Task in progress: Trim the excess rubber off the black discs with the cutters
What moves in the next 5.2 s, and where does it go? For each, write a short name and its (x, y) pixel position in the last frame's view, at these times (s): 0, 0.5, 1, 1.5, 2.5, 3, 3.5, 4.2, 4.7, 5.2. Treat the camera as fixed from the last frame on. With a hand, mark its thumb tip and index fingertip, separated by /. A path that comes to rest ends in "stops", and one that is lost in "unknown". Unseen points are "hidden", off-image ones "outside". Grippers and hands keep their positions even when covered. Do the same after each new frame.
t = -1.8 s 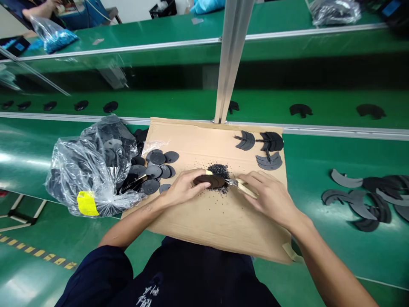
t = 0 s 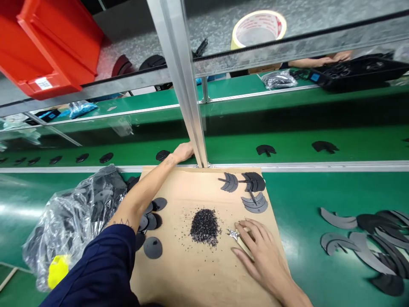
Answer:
cream-handled cutters: (240, 240) (235, 231) (235, 231) (235, 231) (235, 231) (235, 231) (235, 231) (235, 231) (235, 231) (231, 239)
black curved disc part: (201, 184) (190, 220) (207, 214) (205, 217) (200, 222) (202, 225) (201, 225) (196, 236) (196, 246) (183, 234)
flat black round disc: (159, 204) (159, 204) (162, 198) (198, 212) (197, 220) (199, 224) (197, 226) hidden hidden hidden
left hand: (197, 149)/(196, 150) (175, 218)/(180, 214) (156, 199)/(159, 203) (197, 224)/(202, 217) (194, 213)/(196, 206) (197, 218)/(201, 208) (197, 220)/(198, 208) (196, 243)/(197, 231) (196, 252)/(197, 243) (186, 234)/(187, 222)
right hand: (234, 242)/(233, 222) (188, 230)/(190, 201) (192, 217)/(197, 207) (197, 223)/(199, 215) (197, 223)/(202, 222) (198, 221)/(204, 224) (198, 224)/(201, 225) (198, 239)/(194, 235) (203, 248)/(193, 242) (223, 249)/(224, 220)

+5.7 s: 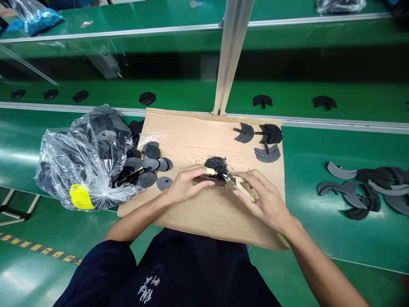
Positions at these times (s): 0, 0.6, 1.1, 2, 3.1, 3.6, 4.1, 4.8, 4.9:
cream-handled cutters: (240, 183) (238, 183) (244, 181) (239, 185) (249, 181) (262, 189) (263, 191) (262, 187) (262, 187)
black curved disc part: (210, 179) (212, 181) (217, 177) (218, 183) (219, 173) (193, 98) (194, 102) (175, 99) (175, 99)
black curved disc part: (262, 101) (262, 101) (262, 101) (262, 101) (262, 101) (262, 101) (262, 101) (245, 94) (242, 94)
left hand: (215, 182)/(216, 174) (216, 186)/(217, 179) (218, 179)/(217, 172) (213, 181)/(217, 177) (202, 170)/(211, 172) (187, 98)/(191, 98) (191, 102)/(195, 99) (169, 147)/(172, 144) (165, 172)/(169, 170)
right hand: (236, 188)/(233, 174) (235, 185)/(231, 175) (235, 184)/(234, 171) (236, 182)/(230, 174) (242, 184)/(243, 172) (257, 192)/(257, 177) (256, 193)/(256, 177) (246, 104)/(238, 104) (241, 100)/(236, 104)

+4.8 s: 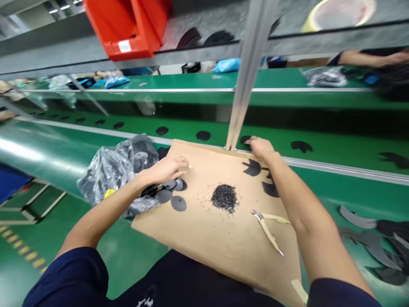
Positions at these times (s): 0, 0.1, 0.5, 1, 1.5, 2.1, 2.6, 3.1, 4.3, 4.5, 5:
black curved disc part: (247, 141) (246, 139) (277, 148) (224, 206) (226, 214) (228, 213) (226, 205) (225, 205) (224, 206) (224, 207) (227, 210)
flat black round disc: (178, 203) (178, 203) (178, 204) (196, 198) (224, 211) (228, 213) (227, 210) (225, 206) hidden hidden hidden
left hand: (185, 171)/(187, 170) (178, 192)/(181, 192) (177, 200)/(179, 198) (193, 197)/(200, 204) (221, 210)/(222, 205) (222, 212)/(232, 201) (226, 212)/(230, 202) (224, 204)/(225, 196) (229, 215)/(236, 206) (230, 216)/(236, 209) (228, 220)/(237, 209)
right hand: (249, 146)/(243, 145) (245, 143)/(242, 145) (283, 132)/(280, 147) (222, 207)/(226, 192) (221, 216)/(220, 204) (225, 212)/(222, 203) (227, 213)/(224, 208) (229, 208)/(226, 208) (230, 215)/(225, 212) (231, 216)/(225, 212) (233, 220)/(226, 211)

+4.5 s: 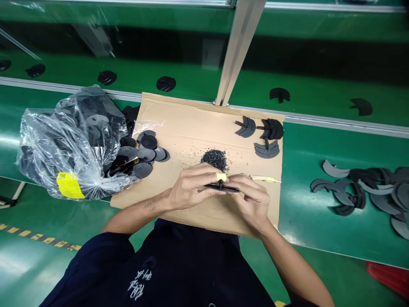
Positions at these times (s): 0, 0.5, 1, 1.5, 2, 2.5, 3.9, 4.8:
cream-handled cutters: (258, 179) (258, 179) (252, 182) (245, 185) (238, 188) (240, 185) (235, 180) (235, 178)
black curved disc part: (221, 187) (225, 189) (215, 177) (217, 178) (216, 180) (215, 177) stops
left hand: (226, 188)/(234, 181) (224, 192)/(235, 181) (211, 180)/(217, 169) (218, 182)/(221, 174) (218, 187)/(218, 180) (218, 184)/(221, 174) (210, 177)/(218, 170) (210, 179)/(219, 170)
right hand: (227, 186)/(219, 183) (229, 189)/(221, 182) (232, 193)/(236, 172) (241, 189)/(237, 174) (232, 190)/(229, 177) (235, 186)/(230, 175) (233, 178)/(226, 168) (234, 173)/(229, 168)

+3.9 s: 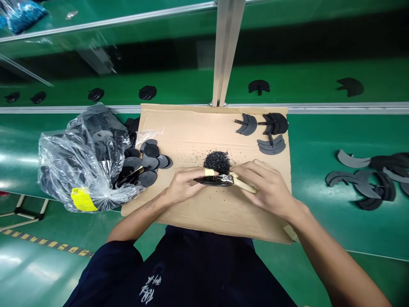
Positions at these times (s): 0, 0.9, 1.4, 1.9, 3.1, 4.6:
cream-handled cutters: (238, 182) (239, 179) (258, 181) (263, 182) stops
black curved disc part: (213, 181) (218, 181) (188, 103) (190, 86) (158, 94) (158, 94)
black curved disc part: (259, 85) (259, 85) (259, 85) (259, 85) (293, 101) (211, 176)
flat black round disc: (151, 150) (151, 150) (151, 150) (151, 150) (145, 147) (208, 177)
left hand: (212, 181)/(219, 173) (213, 182)/(221, 172) (188, 111)/(191, 110) (182, 93)/(191, 90) (152, 147)/(155, 147) (212, 167)/(212, 159)
right hand: (236, 179)/(228, 170) (237, 174)/(232, 170) (255, 180)/(254, 167) unknown

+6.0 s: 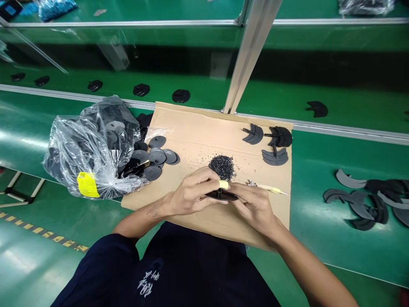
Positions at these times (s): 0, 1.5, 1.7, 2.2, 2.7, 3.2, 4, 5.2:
cream-handled cutters: (262, 188) (247, 192) (242, 192) (240, 192) (247, 186) (236, 202) (243, 189) (255, 195)
black curved disc part: (222, 194) (216, 184) (215, 185) (216, 187) (220, 176) (221, 181) (221, 187) (201, 93)
left hand: (228, 200)/(227, 189) (221, 190)/(225, 181) (221, 192)/(225, 183) (221, 192)/(224, 184) (219, 178)/(220, 172) (213, 178)/(225, 175) (218, 185)/(226, 179) (197, 95)/(201, 94)
right hand: (228, 192)/(217, 184) (244, 196)/(240, 180) (236, 197)/(231, 179) (237, 193)/(232, 183) (239, 186)/(237, 174) (237, 192)/(229, 184) (243, 185)/(237, 177) (250, 198)/(252, 182)

